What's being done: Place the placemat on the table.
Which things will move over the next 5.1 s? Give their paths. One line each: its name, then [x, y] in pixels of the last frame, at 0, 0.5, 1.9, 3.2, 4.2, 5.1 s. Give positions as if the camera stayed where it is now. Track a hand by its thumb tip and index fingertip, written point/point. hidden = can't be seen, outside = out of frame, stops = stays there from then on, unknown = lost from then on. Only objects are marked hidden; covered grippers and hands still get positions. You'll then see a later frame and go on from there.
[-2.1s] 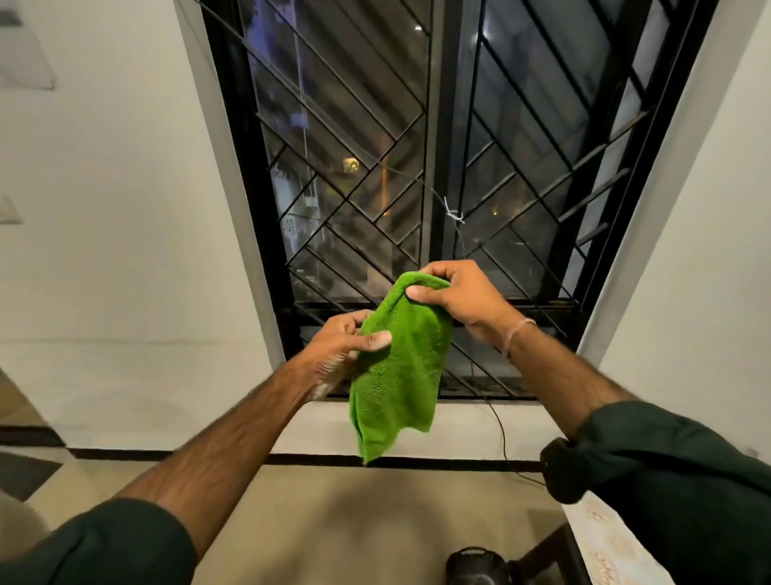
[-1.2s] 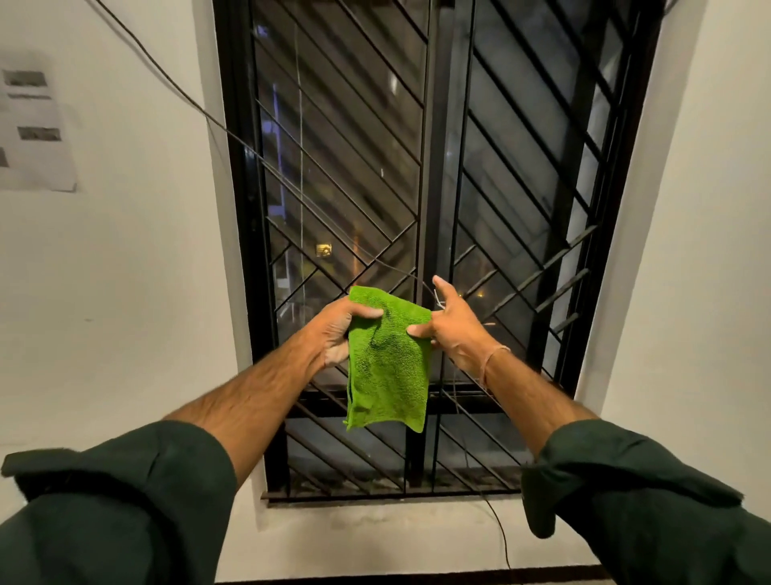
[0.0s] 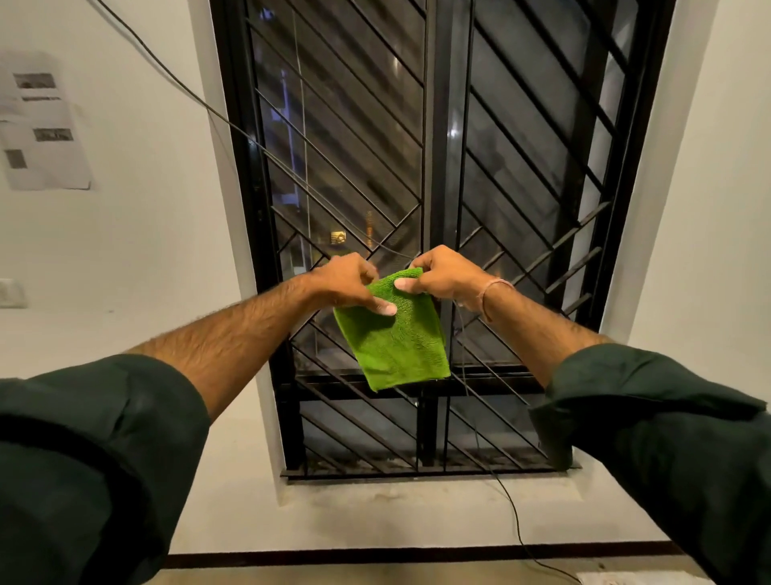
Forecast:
green cloth: [395, 334] [397, 325] [461, 362] outside outside outside
left hand: [401, 312]/[382, 301] [401, 298]/[394, 282] [448, 353]/[454, 344] [511, 581]/[510, 580] outside outside
right hand: [392, 285]/[405, 291] [423, 343]/[442, 312] [478, 334]/[487, 300] [536, 584]/[540, 571] outside outside

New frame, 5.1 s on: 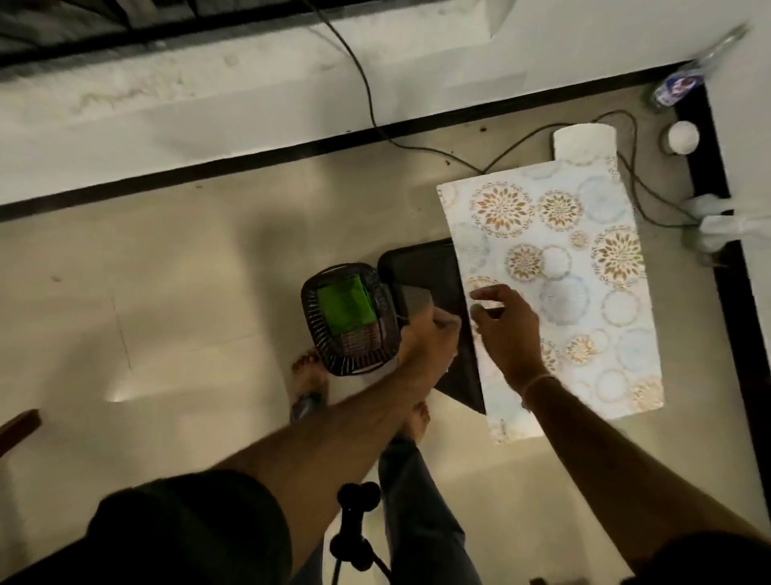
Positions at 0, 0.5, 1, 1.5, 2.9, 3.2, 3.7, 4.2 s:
white floral placemat: [560, 296] [601, 311] [607, 316] [614, 328] hidden hidden hidden hidden
left hand: [451, 318]/[451, 323] [513, 321]/[474, 313] [502, 327]/[483, 327] [501, 343]/[480, 339] outside unknown
right hand: [476, 304]/[474, 294] [639, 297]/[674, 293] [670, 309]/[679, 307] [705, 311]/[703, 309] unknown

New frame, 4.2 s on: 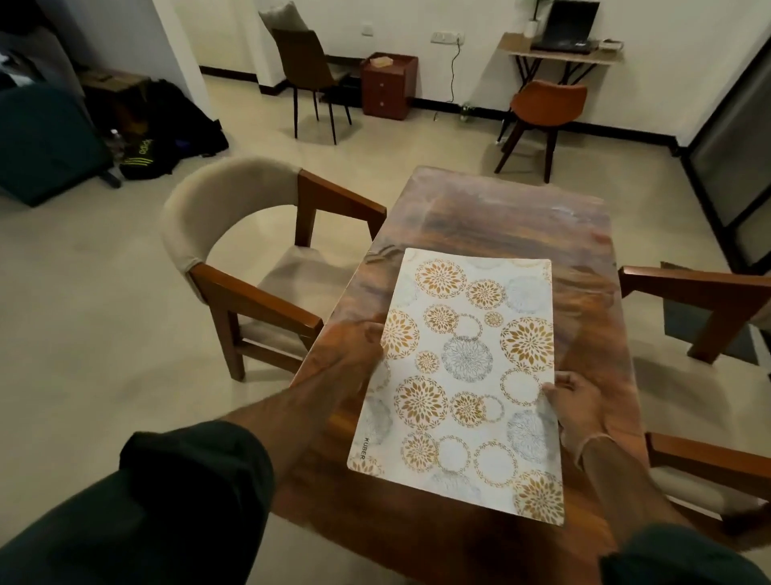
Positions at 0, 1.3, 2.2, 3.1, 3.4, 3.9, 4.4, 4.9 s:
white floral placemat: [465, 361] [415, 297] [410, 289] stops
left hand: [379, 356]/[389, 336] [357, 277]/[362, 270] [358, 287]/[360, 270] [516, 412]/[537, 366] outside outside unknown
right hand: [543, 391]/[542, 382] [455, 300]/[454, 298] [430, 315]/[456, 308] [569, 482]/[629, 487] outside unknown

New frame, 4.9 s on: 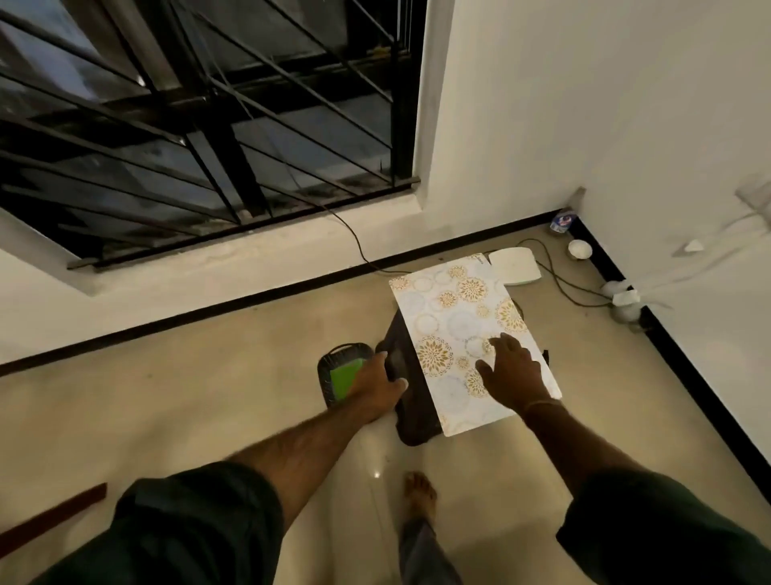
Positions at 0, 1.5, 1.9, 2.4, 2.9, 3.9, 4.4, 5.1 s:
white floral placemat: [470, 338] [362, 345] [186, 440] outside outside outside outside outside
left hand: [403, 381]/[380, 353] [309, 410]/[314, 403] outside/[114, 565] outside outside unknown
right hand: [479, 365]/[493, 343] [436, 341]/[433, 334] [292, 401]/[286, 395] outside outside outside outside outside

